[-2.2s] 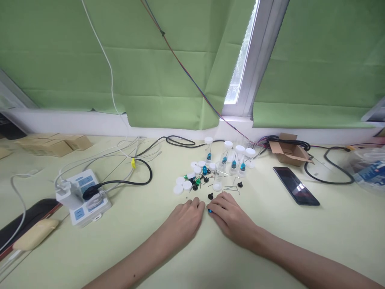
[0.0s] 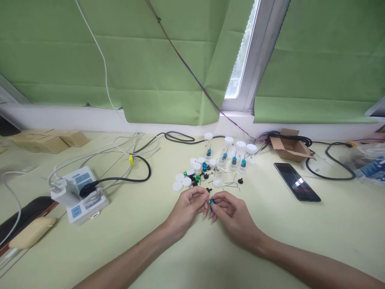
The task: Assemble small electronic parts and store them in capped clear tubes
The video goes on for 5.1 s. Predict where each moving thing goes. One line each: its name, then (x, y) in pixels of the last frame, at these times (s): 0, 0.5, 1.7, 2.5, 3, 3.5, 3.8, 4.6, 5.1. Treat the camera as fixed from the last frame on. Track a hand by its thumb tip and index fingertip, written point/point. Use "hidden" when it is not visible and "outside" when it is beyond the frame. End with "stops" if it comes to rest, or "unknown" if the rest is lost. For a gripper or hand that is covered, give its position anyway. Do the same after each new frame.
left hand: (210, 193)/(209, 199) (214, 197)/(212, 197) (211, 202)/(212, 194) (212, 208)/(212, 199) (212, 207)/(211, 199) (212, 205)/(211, 199) (212, 205)/(211, 199) (216, 212)/(218, 204) (214, 204)/(214, 201)
right hand: (212, 206)/(210, 203) (212, 206)/(209, 203) (217, 201)/(214, 200) (218, 202)/(213, 201) (218, 202)/(213, 201) (218, 202)/(213, 201) (218, 202)/(213, 201) (218, 200)/(216, 198) (224, 187)/(223, 194)

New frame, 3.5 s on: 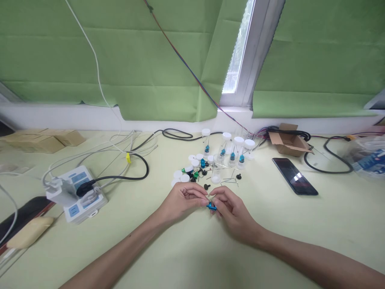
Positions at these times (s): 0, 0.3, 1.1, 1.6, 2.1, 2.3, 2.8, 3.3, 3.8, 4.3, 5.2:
small blue metal part: (212, 206) (212, 206) (211, 203) (209, 199) (209, 198) (209, 197) (208, 196) (207, 194) (206, 193) (207, 193) (209, 198)
left hand: (210, 202)/(208, 196) (210, 202)/(208, 195) (214, 208)/(215, 200) (211, 201)/(211, 198) (211, 200)/(211, 197) (211, 200)/(212, 197) (211, 198)/(210, 195) (210, 196)/(209, 194) (209, 194)/(208, 192) (211, 196)/(208, 193) (208, 192)/(213, 195)
right hand: (215, 199)/(210, 198) (215, 198)/(211, 197) (215, 196)/(214, 195) (221, 184)/(220, 191) (234, 181)/(232, 184) (235, 180)/(235, 185) (237, 182)/(234, 187) (222, 193)/(217, 194) (222, 202)/(211, 202) (218, 204)/(211, 200) (217, 203)/(211, 201)

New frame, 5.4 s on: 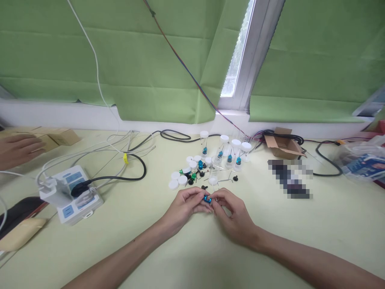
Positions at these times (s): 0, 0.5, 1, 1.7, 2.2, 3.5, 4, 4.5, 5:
left hand: (206, 192)/(211, 196) (207, 192)/(211, 198) (206, 193)/(211, 196) (207, 193)/(212, 197) (210, 195)/(212, 201) (209, 199)/(213, 200) (209, 204)/(213, 199) stops
right hand: (215, 202)/(209, 201) (217, 203)/(209, 201) (215, 211)/(206, 213) (215, 211)/(207, 216) (214, 211)/(208, 219) (217, 203)/(214, 211) stops

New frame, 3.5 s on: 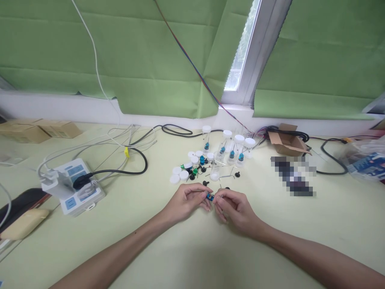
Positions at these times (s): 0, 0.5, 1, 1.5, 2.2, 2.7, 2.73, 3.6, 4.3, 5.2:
left hand: (211, 194)/(215, 195) (211, 199)/(214, 194) (211, 198)/(215, 196) (209, 198)/(214, 197) (208, 199)/(215, 201) (209, 201)/(216, 200) (210, 201)/(216, 200) (209, 204)/(214, 202) (208, 200)/(212, 199) (209, 203)/(214, 205)
right hand: (219, 199)/(215, 207) (219, 198)/(216, 207) (219, 199)/(217, 208) (217, 198)/(215, 208) (218, 194)/(214, 202) (219, 191)/(214, 199) (219, 191)/(215, 200) (218, 191)/(215, 198) (223, 189)/(218, 194) (217, 187)/(218, 197)

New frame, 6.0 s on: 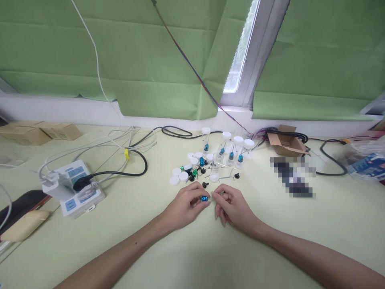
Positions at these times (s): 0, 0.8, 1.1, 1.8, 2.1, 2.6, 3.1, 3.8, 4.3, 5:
small silver hex key: hidden hidden hidden hidden hidden hidden (197, 164) (198, 194) (197, 197) (197, 199)
left hand: (208, 201)/(212, 202) (190, 175)/(193, 174) (191, 167)/(193, 172) (192, 168)/(194, 171) (193, 169)/(194, 172) (196, 162)/(196, 164) (197, 165)/(196, 168) (190, 197)/(194, 200) (192, 199)/(196, 203) (196, 200)/(201, 199)

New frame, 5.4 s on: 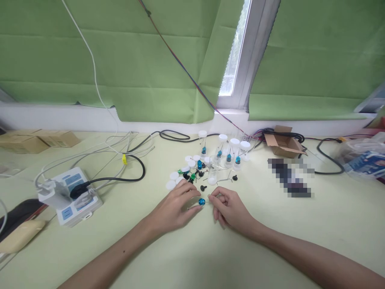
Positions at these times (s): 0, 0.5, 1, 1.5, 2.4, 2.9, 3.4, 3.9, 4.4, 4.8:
small silver hex key: (193, 206) hidden hidden hidden hidden (191, 208) (190, 210) (197, 208) (204, 213) (204, 216)
left hand: (200, 206)/(204, 199) (201, 203)/(204, 207) (202, 206)/(205, 210) (201, 205)/(205, 210) (197, 203)/(203, 204) (198, 205)/(203, 210) (199, 205)/(203, 212) (200, 205)/(204, 211) (200, 204)/(208, 201) (201, 205)/(210, 204)
right hand: (209, 196)/(212, 206) (208, 196)/(211, 206) (210, 194)/(213, 202) (214, 193)/(211, 198) (213, 193)/(209, 198) (212, 193)/(208, 199) (212, 193)/(209, 202) (212, 193)/(214, 209) (213, 193)/(213, 203) (213, 194)/(213, 201)

